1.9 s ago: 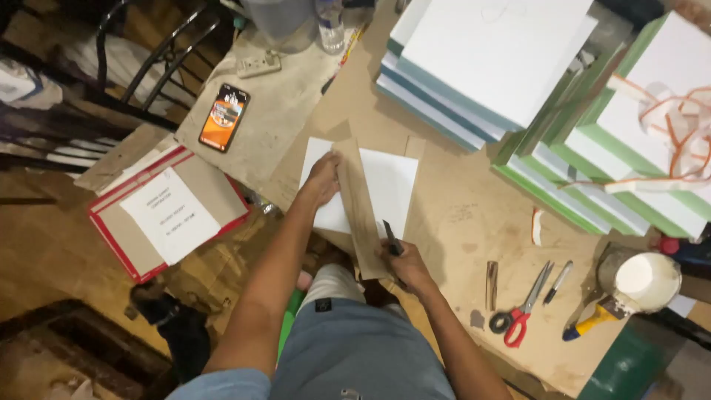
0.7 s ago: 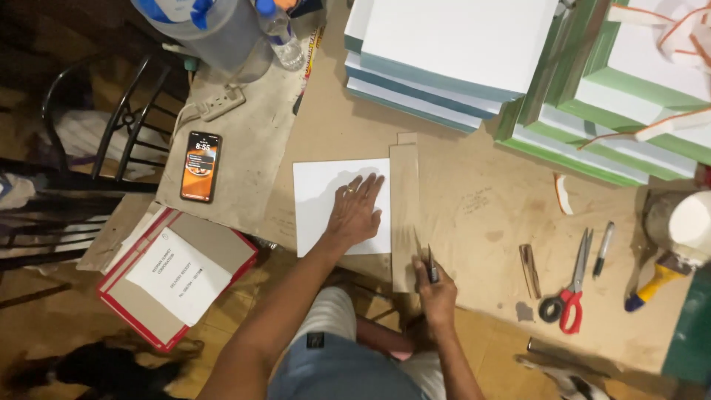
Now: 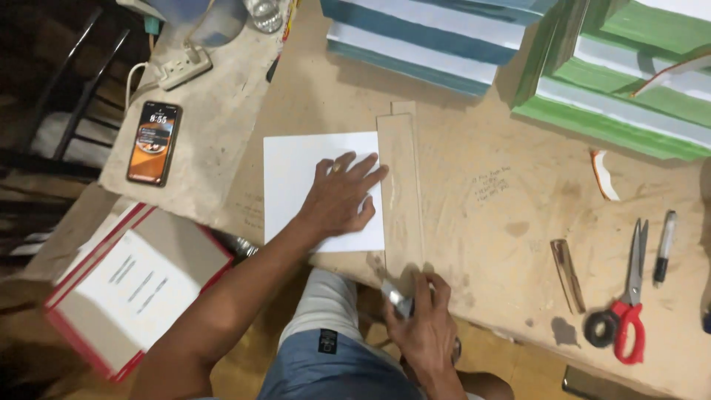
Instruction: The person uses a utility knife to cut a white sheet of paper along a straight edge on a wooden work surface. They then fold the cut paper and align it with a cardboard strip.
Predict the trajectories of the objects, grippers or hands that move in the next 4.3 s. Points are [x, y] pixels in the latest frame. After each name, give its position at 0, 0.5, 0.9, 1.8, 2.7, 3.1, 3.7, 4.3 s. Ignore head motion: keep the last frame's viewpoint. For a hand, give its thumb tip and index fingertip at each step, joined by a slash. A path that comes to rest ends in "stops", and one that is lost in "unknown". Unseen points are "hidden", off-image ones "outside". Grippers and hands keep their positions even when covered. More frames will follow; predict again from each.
long brown cardboard strip: [401, 202] [390, 217] [395, 226] [401, 226] [382, 226] [384, 227] [393, 229] [399, 221]
black utility knife: [400, 300] [401, 317] [420, 339] [447, 349] [434, 334] [434, 332] [433, 330] [409, 302]
left hand: [368, 200]/[383, 169] [361, 203]/[365, 172] [361, 204]/[369, 169] [356, 199]/[371, 175] [355, 196]/[350, 195] [360, 194]/[361, 190] [372, 190]/[369, 168] [379, 202]/[384, 180]
right hand: [387, 303]/[415, 272] [383, 301]/[404, 287] [406, 319]/[424, 306] [434, 326]/[438, 323] [420, 313]/[429, 301] unknown

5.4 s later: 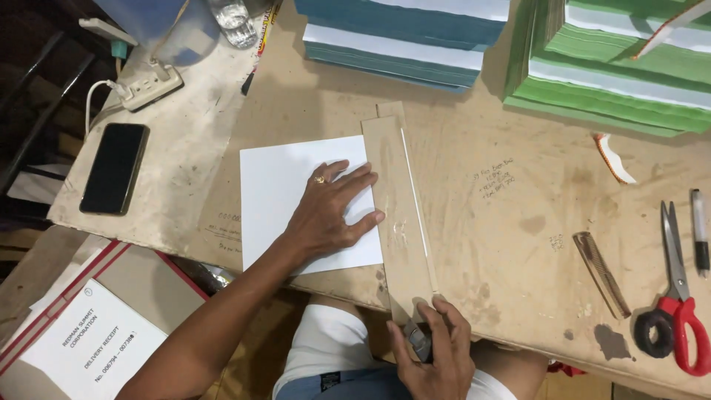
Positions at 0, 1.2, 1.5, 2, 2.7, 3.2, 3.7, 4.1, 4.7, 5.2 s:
black utility knife: [419, 340] [415, 328] [416, 330] [418, 334] [420, 342] [421, 337] [422, 340] [418, 322] [543, 274] [465, 259]
left hand: [379, 217]/[375, 178] [381, 218]/[376, 177] [381, 220]/[376, 180] [376, 221]/[374, 181] [395, 226]/[372, 184] [401, 234]/[390, 174] [403, 239]/[395, 165] [405, 240]/[396, 164] [403, 250]/[394, 164] [402, 245]/[392, 159]

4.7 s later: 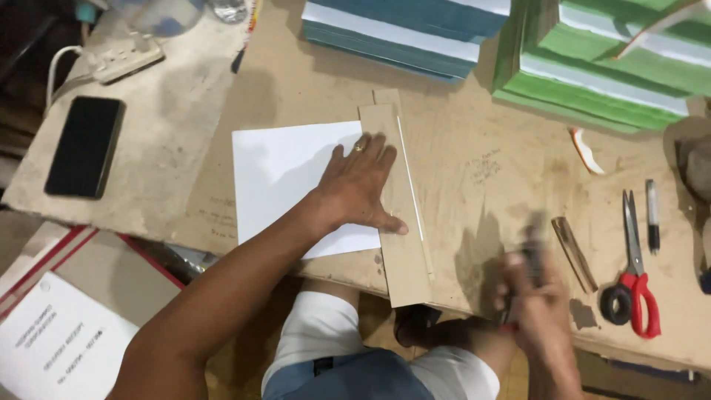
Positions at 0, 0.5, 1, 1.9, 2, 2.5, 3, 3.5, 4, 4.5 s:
black utility knife: [532, 258] [462, 244] [413, 154] [407, 136] [406, 140] [417, 188] [431, 269] [466, 229] [415, 142] [410, 142]
right hand: [517, 256]/[515, 249] [460, 258]/[469, 230] [417, 168]/[422, 136] [409, 148]/[413, 123] [409, 151]/[409, 128] [419, 203]/[423, 172] [431, 291]/[437, 253] [460, 244]/[468, 211] [418, 157]/[419, 131] [413, 155]/[413, 130]

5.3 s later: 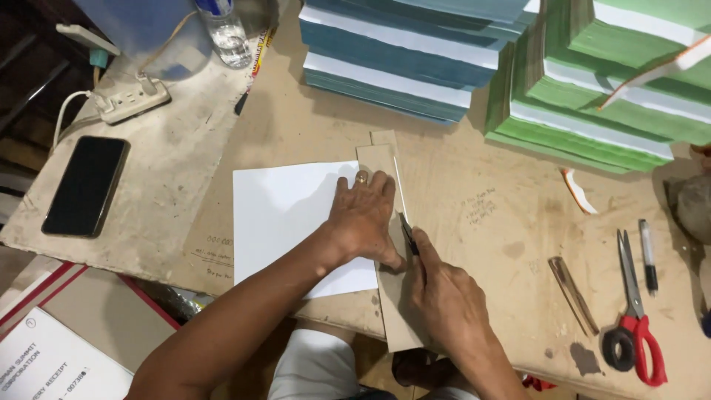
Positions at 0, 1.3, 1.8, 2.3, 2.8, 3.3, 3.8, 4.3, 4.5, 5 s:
black utility knife: [412, 243] [405, 181] [406, 189] [411, 208] [426, 280] [440, 322] [411, 186] [406, 181] stops
right hand: [416, 265]/[418, 231] [412, 193]/[413, 169] [416, 207]/[412, 182] [415, 222]/[415, 191] [428, 308]/[430, 266] [448, 352]/[453, 306] [416, 206]/[418, 174] [410, 199]/[409, 172] [416, 195]/[414, 173] [412, 202]/[409, 178]

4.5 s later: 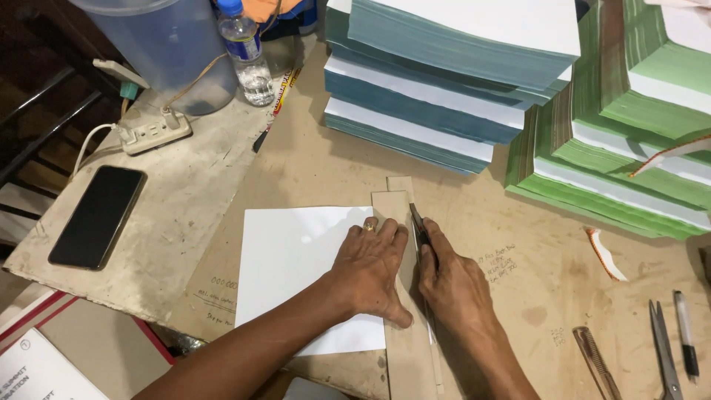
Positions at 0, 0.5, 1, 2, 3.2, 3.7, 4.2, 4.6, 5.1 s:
black utility knife: [421, 232] [420, 237] [430, 286] [456, 287] [427, 238] [439, 236] [422, 233] [417, 231] [419, 239]
right hand: [431, 248]/[429, 222] [426, 256]/[424, 228] [433, 306]/[434, 268] [458, 312]/[460, 269] [433, 258]/[437, 224] [439, 257]/[446, 223] [426, 254]/[430, 220] [427, 245]/[426, 219] [428, 260]/[426, 229]

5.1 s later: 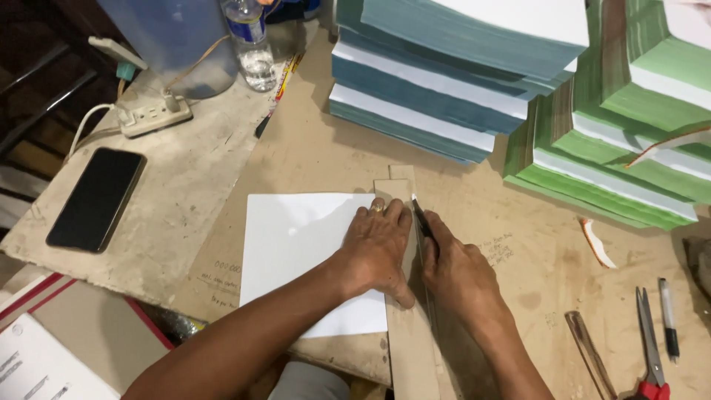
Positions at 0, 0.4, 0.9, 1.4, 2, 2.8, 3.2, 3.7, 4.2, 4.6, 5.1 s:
black utility knife: [423, 224] [427, 245] [437, 309] [445, 368] [442, 246] [424, 218] [427, 229] [428, 244] [438, 308] [443, 369] [451, 311]
right hand: [432, 244]/[429, 215] [433, 263]/[433, 229] [440, 342]/[443, 297] outside/[455, 356] [446, 272]/[451, 235] [428, 236]/[431, 204] [429, 241]/[427, 212] [435, 263]/[433, 229] [443, 337]/[443, 292] outside/[455, 359] [455, 330]/[455, 293]

